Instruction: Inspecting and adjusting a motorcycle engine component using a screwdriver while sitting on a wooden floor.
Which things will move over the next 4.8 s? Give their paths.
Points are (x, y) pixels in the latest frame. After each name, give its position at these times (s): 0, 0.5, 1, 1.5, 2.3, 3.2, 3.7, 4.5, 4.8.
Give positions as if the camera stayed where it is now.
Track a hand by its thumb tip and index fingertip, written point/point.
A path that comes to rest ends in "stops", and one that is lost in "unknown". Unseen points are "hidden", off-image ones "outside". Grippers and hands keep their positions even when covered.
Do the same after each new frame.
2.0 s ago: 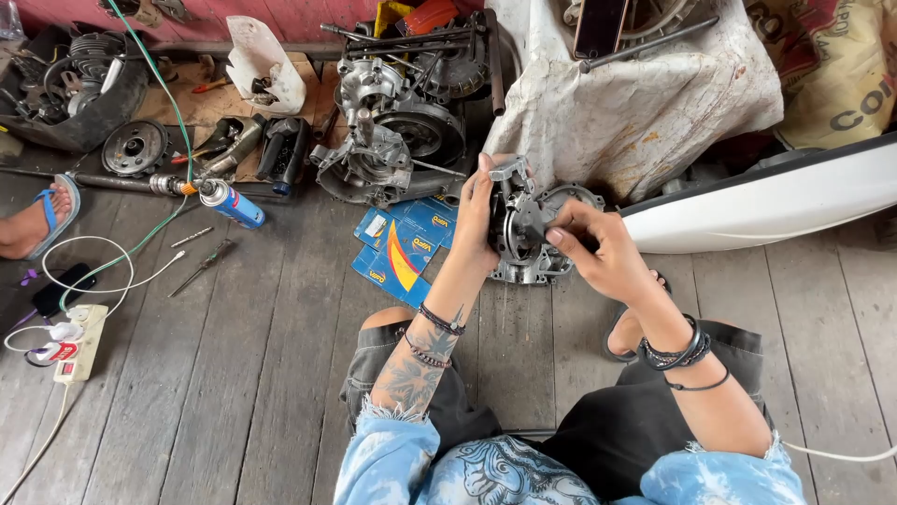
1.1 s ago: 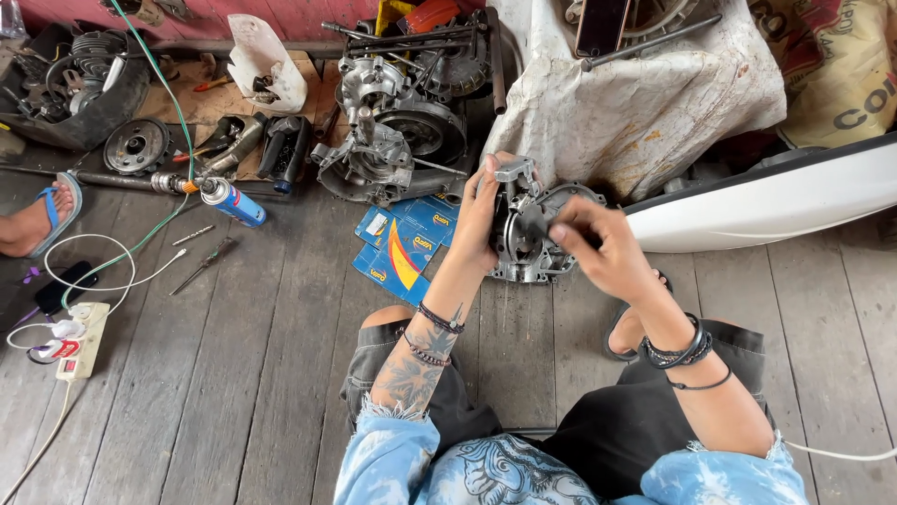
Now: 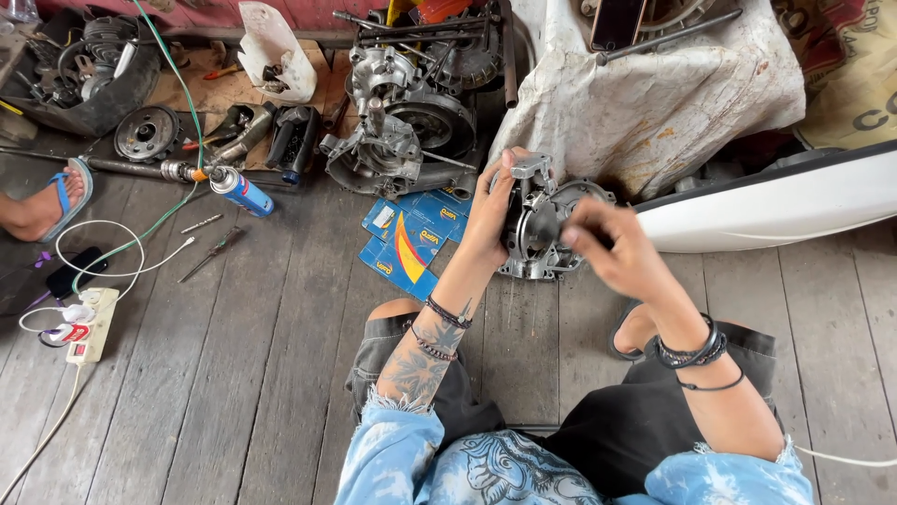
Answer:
metal gear selector housing with round plate: (530, 210) (527, 214) (529, 211) (533, 214) (509, 183) (500, 193) (494, 187) (541, 216) (540, 219)
dark folded sandpaper strip: (555, 229) (575, 202) (568, 197) (555, 210) (515, 189) (502, 162) (544, 228) (601, 203) (578, 268)
left hand: (506, 140)/(511, 157) (511, 141)/(514, 154) (508, 147)/(507, 159) (528, 152)/(539, 158) (524, 171)/(509, 154) (456, 142)/(506, 141) (454, 146)/(500, 143) (515, 172)/(559, 180) (524, 181)/(567, 196)
right hand: (563, 228)/(567, 247) (579, 207)/(582, 229) (566, 224)/(566, 238) (559, 237)/(564, 253) (560, 221)/(575, 226) (578, 211)/(586, 206) (534, 275)/(537, 261) (560, 237)/(563, 209) (614, 221)/(624, 217)

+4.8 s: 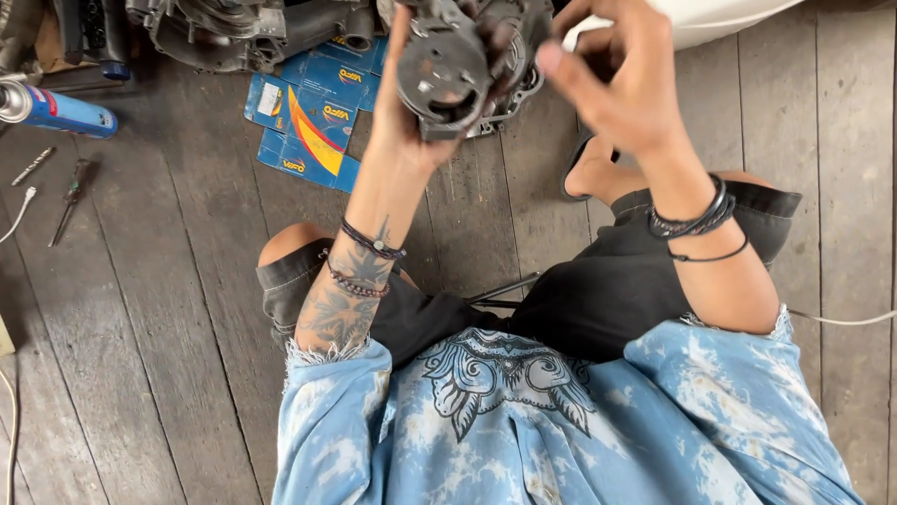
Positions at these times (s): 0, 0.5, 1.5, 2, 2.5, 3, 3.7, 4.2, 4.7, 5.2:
metal gear selector housing with round plate: (442, 67) (374, 61) (367, 67) (359, 62) (370, 44) (406, 43) (388, 33) (403, 39) (395, 10) (381, 6)
dark folded sandpaper strip: (497, 161) (502, 189) (519, 69) (533, 133) (533, 133) (533, 133) (533, 133) (533, 133) (533, 133) hidden
long steel nail-like tool: hidden hidden hidden hidden (501, 58) (526, 50) (448, 92) (492, 25) (488, 27) outside
left hand: (404, 8)/(473, 21) (326, 26)/(386, 12) (337, 35)/(378, 21) (309, 21)/(370, 8) (312, 0)/outside outside outside outside outside outside
right hand: (539, 56)/(555, 40) (512, 196)/(512, 181) (546, 68)/(535, 89) (480, 127)/(477, 122) (492, 57)/(505, 53) (631, 4)/(581, 20) (431, 82)/(439, 85) outside/(473, 51) (453, 4)/(446, 49) outside/(461, 8)

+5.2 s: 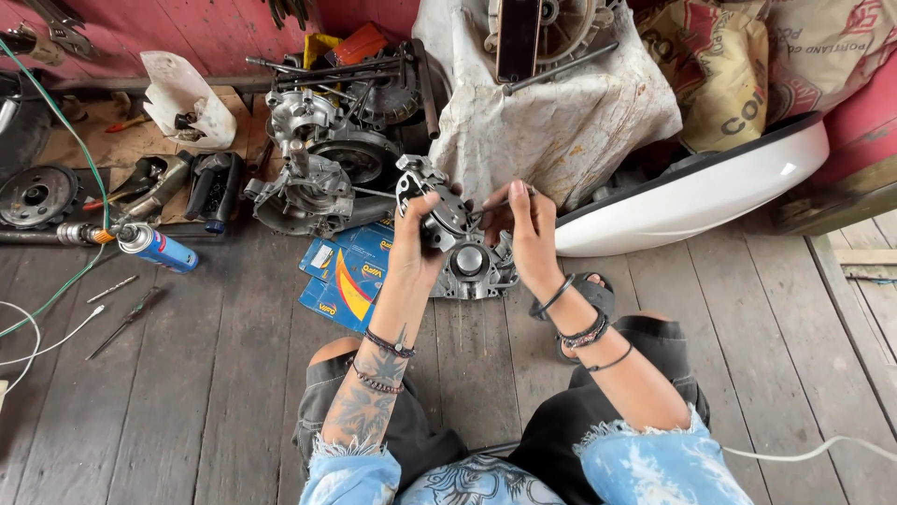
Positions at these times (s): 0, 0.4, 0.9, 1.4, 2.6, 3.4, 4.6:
metal gear selector housing with round plate: (435, 203) (441, 210) (448, 220) (445, 224) (450, 221) (444, 228) (440, 232)
long steel nail-like tool: (502, 203) (501, 237) (511, 212) (512, 259) (514, 229) (517, 259) (511, 294)
left hand: (437, 199)/(437, 185) (437, 189)/(421, 182) (451, 203)/(456, 184) (432, 195)/(435, 173) (419, 191)/(455, 191) (408, 205)/(441, 178) (399, 213)/(434, 178)
right hand: (519, 184)/(486, 207) (499, 224)/(477, 232) (537, 190)/(503, 221) (510, 252)/(488, 250) (528, 212)/(499, 236) (541, 252)/(505, 263) (532, 317)/(504, 292)

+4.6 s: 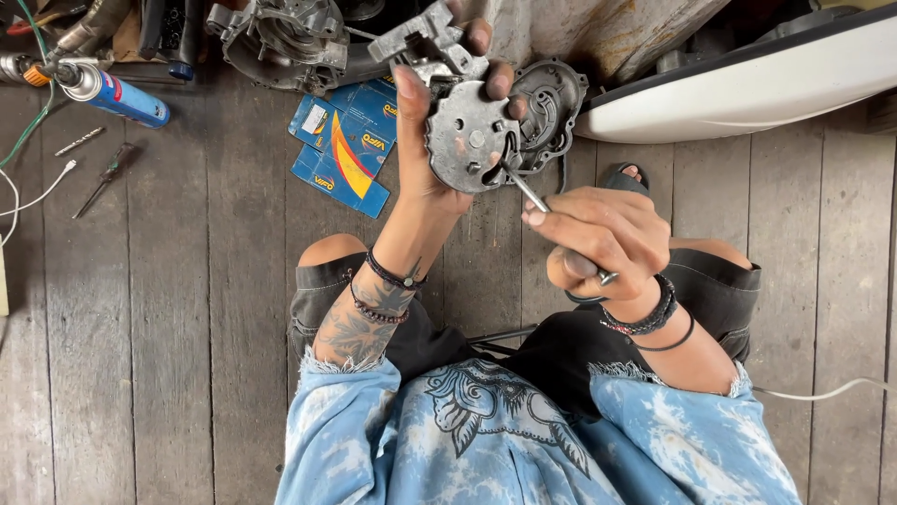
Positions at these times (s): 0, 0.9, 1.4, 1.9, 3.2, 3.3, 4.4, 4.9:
metal gear selector housing with round plate: (460, 112) (466, 111) (465, 110) (465, 110) (481, 120) (484, 123) (469, 123) (470, 132)
long steel nail-like tool: (552, 220) (553, 223) (556, 207) (557, 214) (591, 191) (591, 191) (583, 196) (584, 164)
left hand: (398, 78)/(456, 18) (410, 77)/(461, 15) (409, 75)/(464, 17) (409, 73)/(463, 15) (462, 121)/(483, 47) (472, 131)/(484, 60) (439, 124)/(467, 44) (439, 146)/(467, 63)
right hand: (578, 259)/(541, 213) (563, 261)/(537, 220) (569, 247)/(538, 203) (574, 251)/(543, 209) (636, 204)/(577, 186) (634, 192)/(566, 196) (623, 203)/(560, 196) (631, 133)/(561, 181)

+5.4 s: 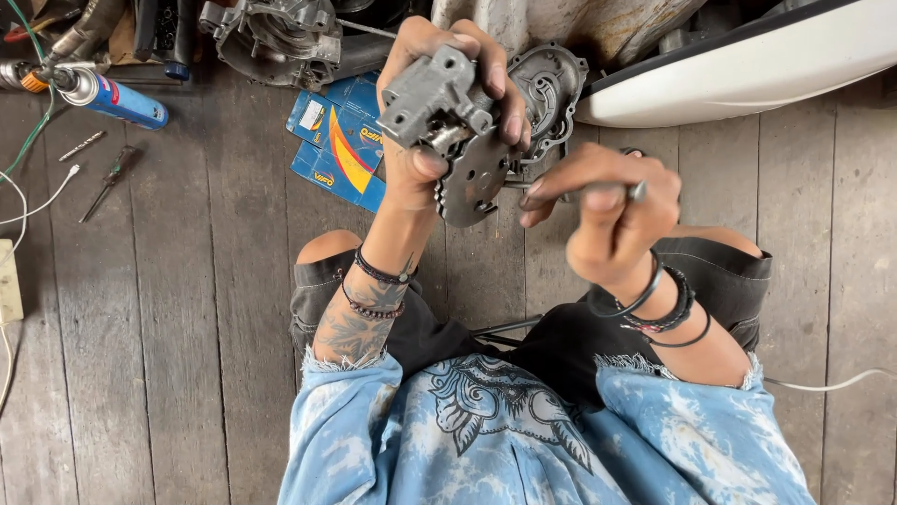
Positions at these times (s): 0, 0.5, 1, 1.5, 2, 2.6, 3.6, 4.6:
metal gear selector housing with round plate: (451, 137) (448, 125) (463, 122) (457, 118) (473, 111) (519, 114) (496, 99) (482, 92)
long steel nail-like tool: (572, 189) (556, 213) (575, 144) (575, 187) (596, 137) (642, 134) (701, 118) (570, 149)
left hand: (431, 162)/(463, 61) (420, 142)/(451, 54) (440, 133)/(466, 52) (428, 120)/(468, 35) (436, 94)/(481, 28) (529, 80)/(515, 23) (458, 38)/(495, 61) (422, 34)/(489, 35)
right hand: (610, 191)/(539, 191) (590, 212)/(531, 216) (604, 105)/(539, 161) (610, 194)/(550, 180) (668, 86)/(586, 135) (682, 112)/(616, 137) (787, 105)/(690, 117) (560, 140)/(537, 132)

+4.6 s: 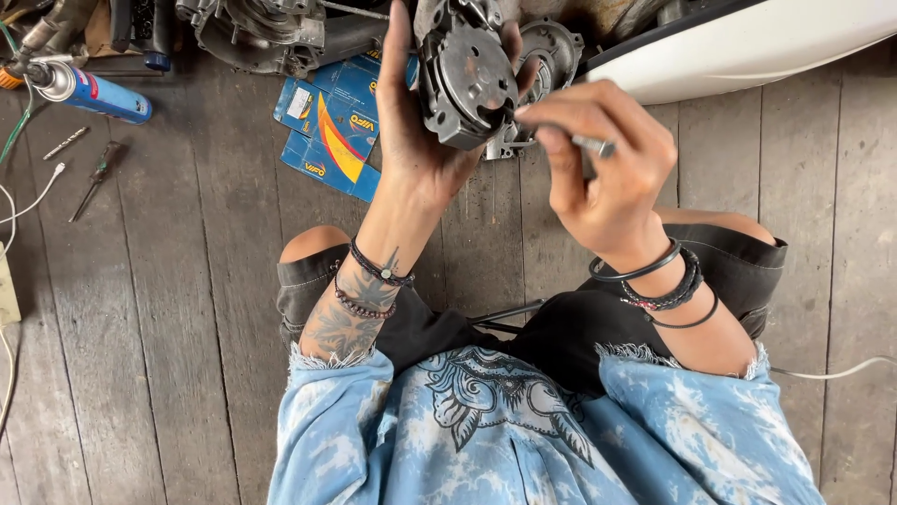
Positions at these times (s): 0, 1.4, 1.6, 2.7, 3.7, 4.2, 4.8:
metal gear selector housing with round plate: (465, 73) (461, 75) (467, 82) (452, 87) (447, 80) stops
long steel nail-like tool: (558, 132) (546, 141) (558, 123) (532, 125) (528, 120) (528, 128) (513, 140)
left hand: (397, 11)/(470, 10) (399, 27)/(471, 10) (393, 38)/(428, 13) (367, 31)/(435, 24) (397, 52)/(416, 22) (365, 54)/(403, 13) (363, 43)/(414, 3)
right hand: (547, 123)/(524, 115) (542, 127)/(522, 121) (547, 109)/(538, 100) (512, 121)/(531, 142) (505, 109)/(522, 130) (510, 126)/(528, 142) (511, 133)/(525, 152)

